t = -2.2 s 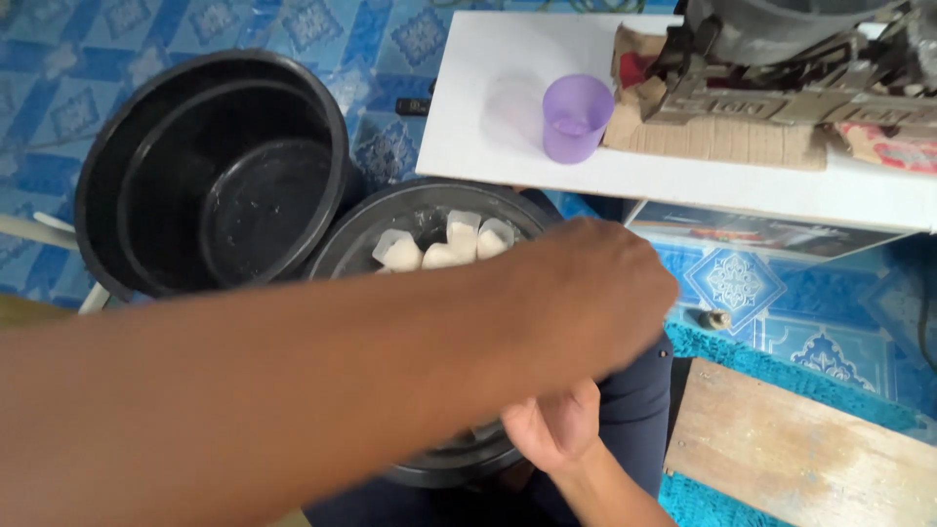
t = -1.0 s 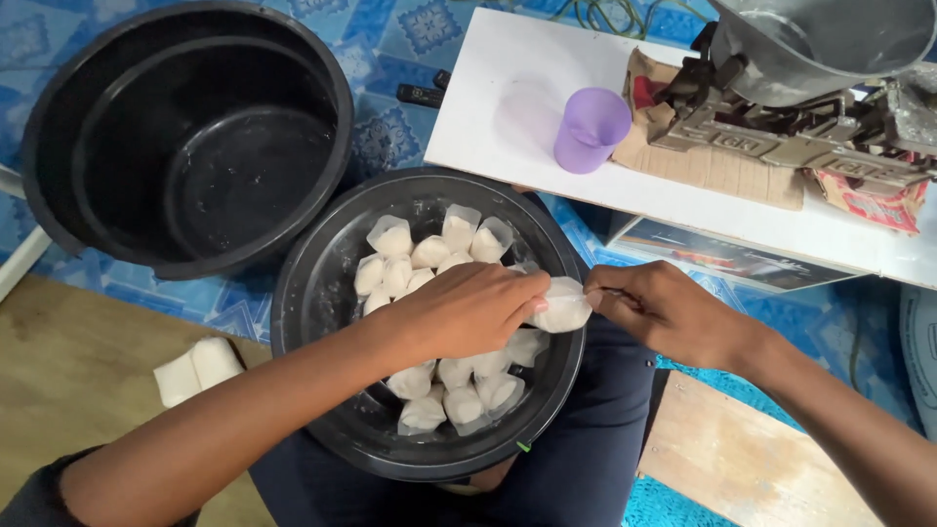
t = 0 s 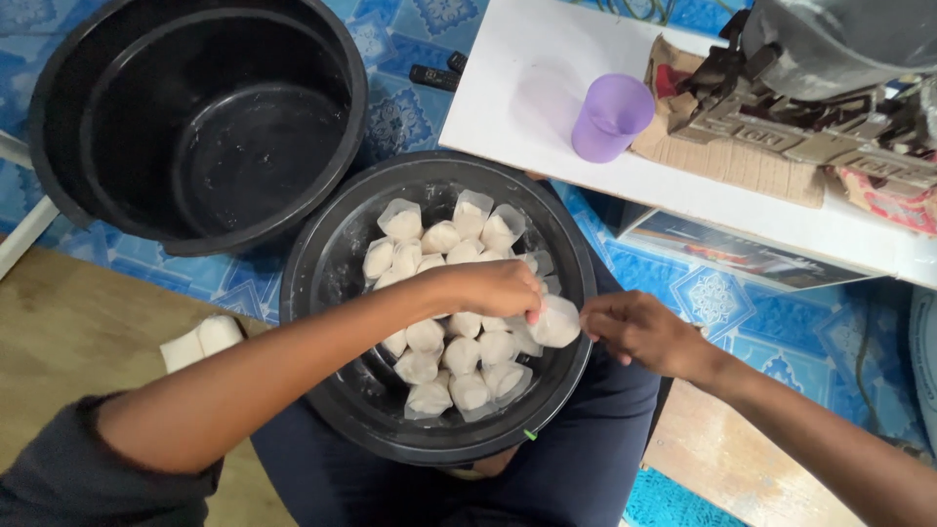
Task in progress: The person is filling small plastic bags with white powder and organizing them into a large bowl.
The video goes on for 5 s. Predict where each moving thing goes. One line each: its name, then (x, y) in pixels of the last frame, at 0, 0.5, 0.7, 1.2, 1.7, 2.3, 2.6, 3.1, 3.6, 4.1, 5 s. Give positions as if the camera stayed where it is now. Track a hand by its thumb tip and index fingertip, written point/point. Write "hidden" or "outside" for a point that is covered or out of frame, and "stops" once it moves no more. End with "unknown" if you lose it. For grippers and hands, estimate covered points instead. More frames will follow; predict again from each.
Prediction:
small plastic bag of white powder: (555, 322) (555, 311) (662, 209) (642, 482) (581, 324) (574, 332) (574, 325) (593, 323) stops
left hand: (536, 311)/(520, 319) (567, 288)/(553, 288) (657, 275)/(634, 282) (614, 465)/(625, 449) (569, 310)/(539, 329) (553, 324)/(539, 338) (555, 318)/(542, 325) (586, 310)/(580, 327) (585, 321)/(592, 324) (587, 320)/(576, 296) (593, 323)/(606, 303)
right hand: (586, 324)/(591, 345) (571, 326)/(563, 328) (613, 312)/(619, 322) (675, 417)/(655, 407) (600, 325)/(632, 342) (598, 338)/(613, 359) (602, 326)/(605, 349) (627, 317)/(621, 341) (608, 328)/(598, 319) (608, 316)/(608, 298) (602, 319)/(598, 320)

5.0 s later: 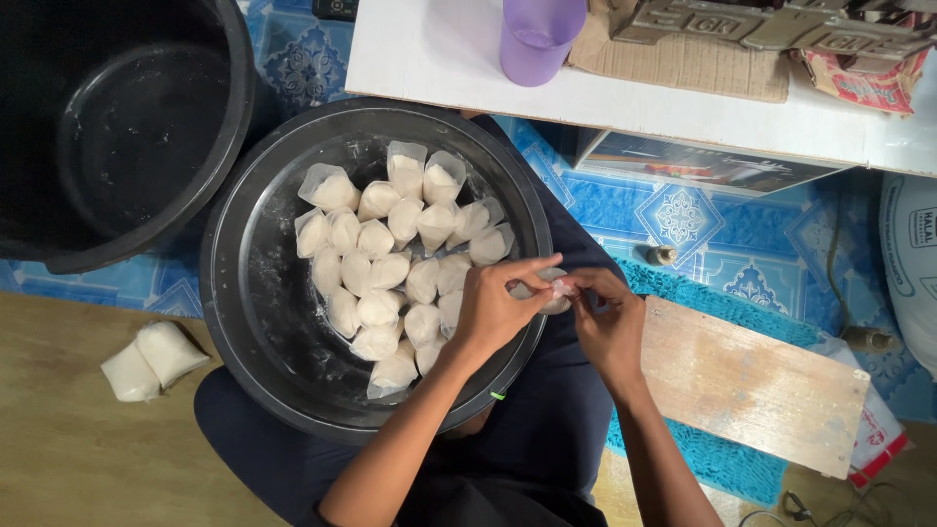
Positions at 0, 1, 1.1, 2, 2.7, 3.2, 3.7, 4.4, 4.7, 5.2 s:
left hand: (552, 294)/(562, 271) (545, 290)/(551, 279) (546, 292)/(554, 281) (546, 283)/(550, 241) (543, 285)/(547, 266) (535, 273)/(556, 280) (552, 265)/(560, 276) (540, 256)/(537, 271) (537, 268)/(535, 283) (542, 292)/(549, 278)
right hand: (564, 285)/(559, 287) (542, 304)/(549, 280) (551, 292)/(552, 281) (561, 282)/(553, 278) (560, 296)/(554, 290) (557, 299)/(563, 301) (568, 280)/(560, 285) (576, 296)/(567, 305) (567, 294)/(563, 296) (561, 303)/(559, 300)

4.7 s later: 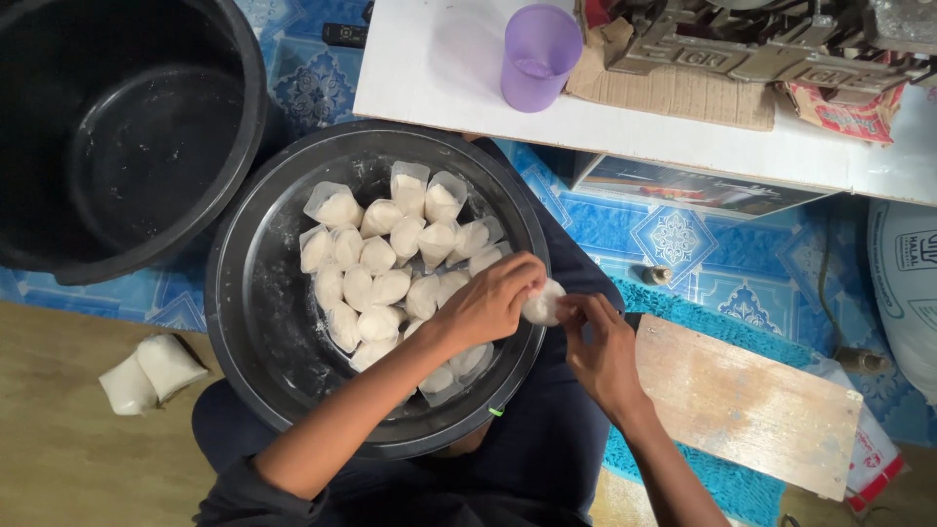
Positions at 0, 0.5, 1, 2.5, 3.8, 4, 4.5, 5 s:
small plastic bag of white powder: (543, 303) (539, 314) (543, 320) stops
left hand: (534, 283)/(532, 297) (539, 308)/(545, 294) (551, 298)/(543, 305) (554, 305)/(541, 306) (551, 310)/(540, 294) (550, 311)/(545, 274) (544, 319)/(551, 272) (548, 318)/(551, 278)

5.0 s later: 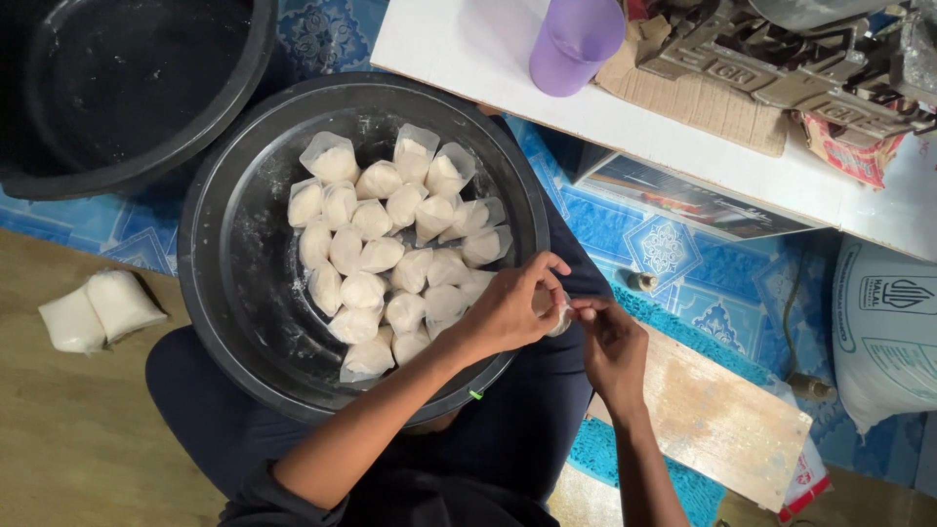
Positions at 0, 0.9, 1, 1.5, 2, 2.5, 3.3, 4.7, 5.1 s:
left hand: (554, 313)/(563, 273) (553, 296)/(574, 301) (556, 296)/(569, 300) (558, 301)/(557, 305) (551, 302)/(556, 311) (554, 302)/(549, 310) (563, 308)/(547, 313) (562, 304)/(553, 303) (560, 298)/(555, 296)
right hand: (580, 308)/(571, 308) (562, 318)/(574, 322) (561, 320)/(573, 324) (568, 321)/(576, 327) (572, 330)/(571, 325) (571, 325)/(571, 321) (570, 322)/(573, 316) (560, 314)/(566, 314) (560, 313)/(565, 316)

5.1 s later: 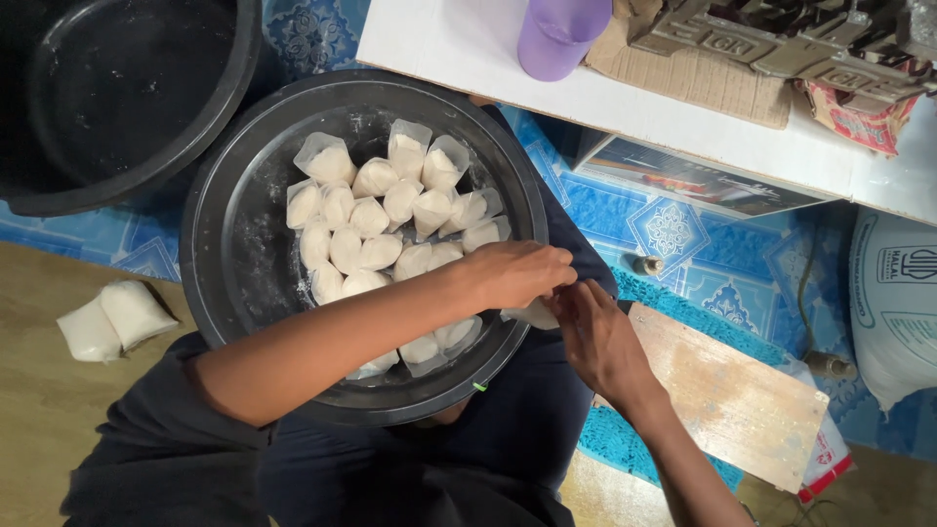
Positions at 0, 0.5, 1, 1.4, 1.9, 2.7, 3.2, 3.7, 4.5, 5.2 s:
small plastic bag of white powder: (533, 313) (538, 315) (544, 312) (534, 324) (540, 326) (548, 323) (563, 311) (591, 249) (444, 225) (283, 331)
left hand: (553, 288)/(548, 287) (550, 282)/(542, 296) (554, 289)/(549, 293) (552, 290)/(555, 292) (551, 301)/(552, 304) (559, 365)/(561, 288) (581, 348)/(572, 293) (468, 363)/(445, 317) (414, 368)/(409, 346) (298, 425)/(200, 358)
right hand: (551, 304)/(556, 307) (564, 320)/(560, 318) (552, 325)/(569, 309) (559, 314)/(568, 319) (558, 315)/(568, 330) (576, 312)/(567, 329) (613, 303)/(525, 321) (583, 302)/(643, 189) (488, 202)/(419, 212) (301, 320)/(296, 321)

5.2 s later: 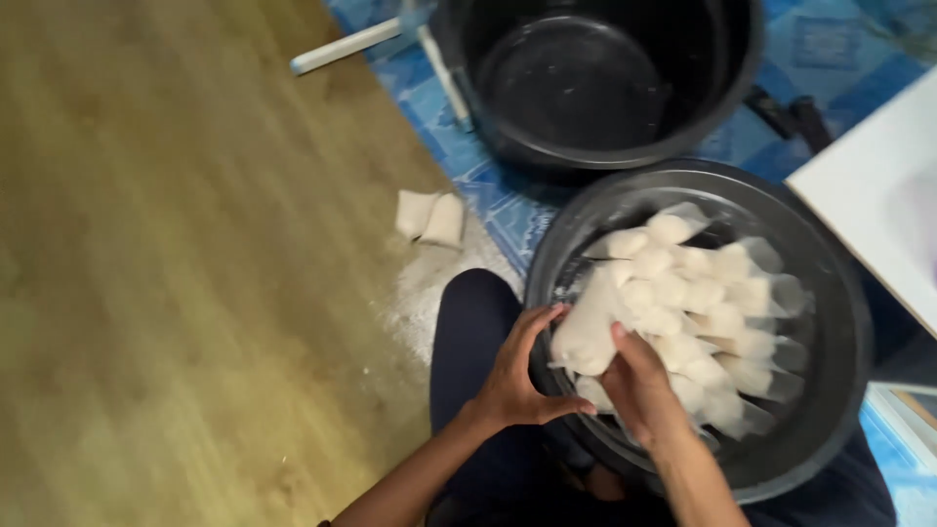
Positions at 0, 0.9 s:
small plastic bag of white powder: (589, 325) (392, 254)
left hand: (593, 406)/(560, 305) (408, 263)/(375, 254)
right hand: (621, 331)/(595, 324) (557, 412)/(549, 398)

